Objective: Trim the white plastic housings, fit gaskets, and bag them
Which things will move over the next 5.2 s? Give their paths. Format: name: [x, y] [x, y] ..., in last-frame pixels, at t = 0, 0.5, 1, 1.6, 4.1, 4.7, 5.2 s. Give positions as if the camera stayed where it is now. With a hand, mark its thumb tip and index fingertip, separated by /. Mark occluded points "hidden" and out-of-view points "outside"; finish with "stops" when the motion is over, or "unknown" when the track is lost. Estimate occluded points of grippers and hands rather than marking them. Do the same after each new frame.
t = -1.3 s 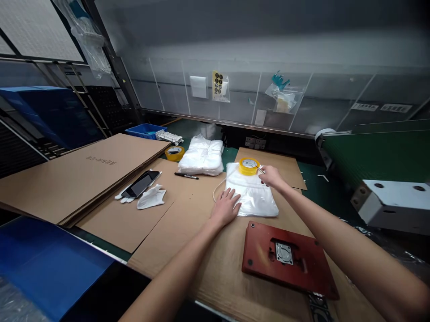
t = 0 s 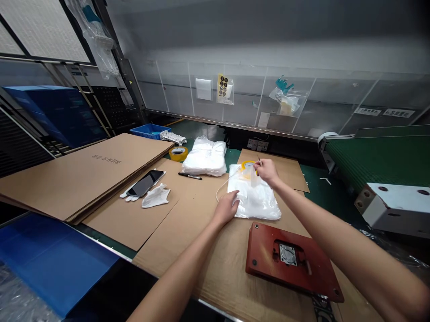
clear plastic bag: [252, 185] [256, 155] [250, 194] [237, 211] [230, 219] stops
slim utility knife: [259, 162] [280, 141] [275, 183] [301, 220] hidden outside outside
left hand: [241, 199]/[240, 193] [242, 202]/[241, 196] [245, 202]/[240, 186] [225, 204]/[230, 201] [209, 298]/[220, 277] outside outside
right hand: [249, 166]/[251, 167] [262, 131]/[265, 134] [255, 175]/[257, 177] [282, 211]/[281, 211] unknown

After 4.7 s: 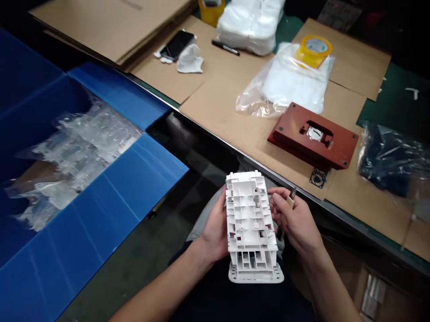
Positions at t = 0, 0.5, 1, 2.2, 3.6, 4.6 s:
slim utility knife: [289, 206] [305, 208] [298, 204] [294, 204] [300, 211] hidden
white plastic housing: [251, 227] [275, 242] [269, 236] [263, 233] [271, 218] [288, 232]
left hand: [230, 189]/[265, 198] [256, 198]/[286, 210] [250, 196]/[278, 208] [249, 197]/[277, 209] [275, 224]/[259, 190] [266, 219]/[256, 200]
right hand: [273, 197]/[269, 196] [289, 205]/[287, 216] [284, 201]/[281, 212] [280, 202]/[278, 212] [281, 216]/[277, 191] [298, 200]/[267, 198]

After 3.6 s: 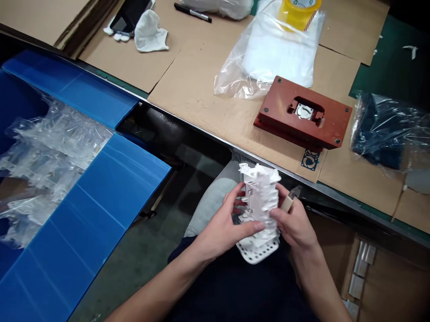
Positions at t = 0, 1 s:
white plastic housing: [259, 212] [277, 227]
left hand: [262, 220]/[246, 183] [251, 218]/[241, 196]
right hand: [269, 210]/[265, 181] [286, 190]/[254, 191]

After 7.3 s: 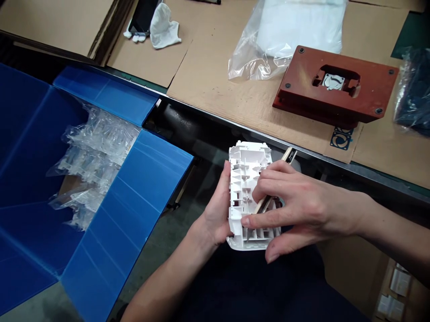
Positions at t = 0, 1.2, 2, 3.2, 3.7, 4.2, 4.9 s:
slim utility knife: [273, 186] [283, 157] [290, 178] [288, 180] [279, 182] [281, 189] [325, 143]
white plastic housing: [251, 196] [262, 181] [205, 151] [207, 153] [202, 149] [198, 147] [250, 215]
left hand: [232, 164]/[270, 168] [264, 182]/[256, 156] [232, 158]/[194, 129] [233, 161]/[199, 131] [230, 157]/[190, 128] [228, 155]/[188, 124] [216, 169]/[271, 189]
right hand: [270, 262]/[246, 230] [270, 178]/[267, 146] [273, 181]/[275, 158] [270, 183]/[271, 165] [262, 189]/[265, 169] [265, 190]/[278, 197] [288, 171]/[273, 153]

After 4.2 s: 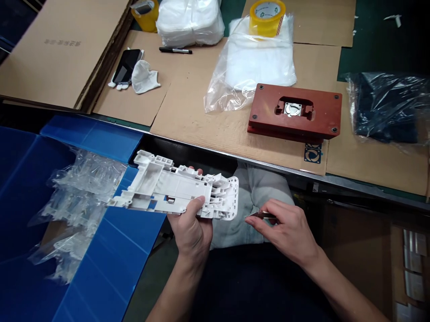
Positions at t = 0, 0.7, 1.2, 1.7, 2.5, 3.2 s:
slim utility knife: [265, 216] [288, 174] [283, 176] [270, 193] [296, 178] [308, 184]
white plastic housing: [178, 190] [231, 255] [229, 262] [234, 259] [232, 230] [236, 226]
left hand: [207, 193]/[167, 169] [197, 209]/[251, 222] [198, 207]/[253, 217] [202, 208]/[251, 215] [216, 208]/[247, 196] [214, 215]/[246, 200]
right hand: [248, 219]/[263, 224] [262, 203]/[247, 186] [257, 215]/[250, 193] [258, 211]/[257, 194] [280, 168]/[280, 179] [289, 178]/[287, 181]

